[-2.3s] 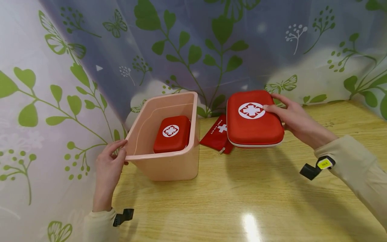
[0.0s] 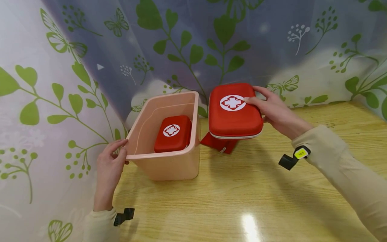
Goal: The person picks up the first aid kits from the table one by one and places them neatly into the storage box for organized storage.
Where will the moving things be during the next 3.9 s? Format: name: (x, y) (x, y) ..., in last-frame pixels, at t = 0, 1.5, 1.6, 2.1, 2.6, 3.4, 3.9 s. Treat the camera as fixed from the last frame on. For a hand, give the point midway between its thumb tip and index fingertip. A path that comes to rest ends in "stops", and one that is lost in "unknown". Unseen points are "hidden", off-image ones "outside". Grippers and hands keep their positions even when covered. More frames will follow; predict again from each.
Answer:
large red hard-shell first aid case: (235, 111) (214, 110) (213, 109) (208, 109) (202, 109) (191, 109) (187, 110)
right hand: (245, 93) (226, 92) (225, 92) (220, 92) (214, 92) (205, 93) (200, 93)

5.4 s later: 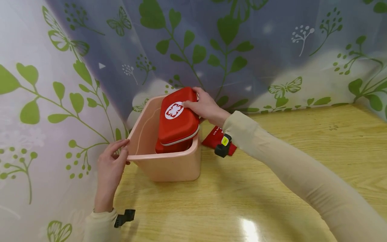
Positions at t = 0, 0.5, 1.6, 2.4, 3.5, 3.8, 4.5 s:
large red hard-shell first aid case: (178, 117) (171, 124) (171, 134) stops
right hand: (187, 97) (176, 101) (179, 112) (194, 108) (213, 109) (217, 113) (221, 122)

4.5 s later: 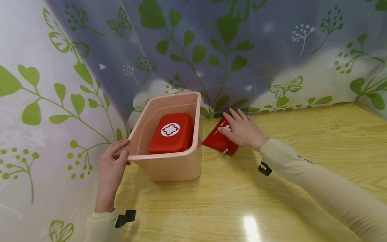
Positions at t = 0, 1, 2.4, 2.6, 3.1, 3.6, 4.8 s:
right hand: (221, 122) (220, 133) (224, 141) (226, 141) (230, 140) (233, 130) (234, 131)

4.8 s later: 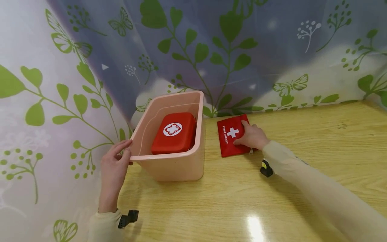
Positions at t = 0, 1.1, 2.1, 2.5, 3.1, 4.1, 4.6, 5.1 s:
flat red first aid zipper pouch: (235, 136) (239, 139) (241, 135) (240, 131) (242, 125) (242, 117) (242, 112) (241, 108)
right hand: (237, 130) (246, 131) (250, 126) (250, 122) (251, 117) (254, 109) (255, 105) (255, 101)

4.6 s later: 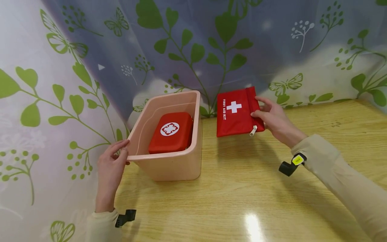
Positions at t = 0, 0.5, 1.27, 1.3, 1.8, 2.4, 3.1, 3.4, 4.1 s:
flat red first aid zipper pouch: (238, 112) (237, 108) (231, 101) (230, 101) (224, 101) (214, 102) (204, 105) (201, 106) (193, 107)
right hand: (251, 105) (251, 100) (245, 95) (244, 95) (239, 95) (229, 96) (219, 99) (215, 100) (207, 101)

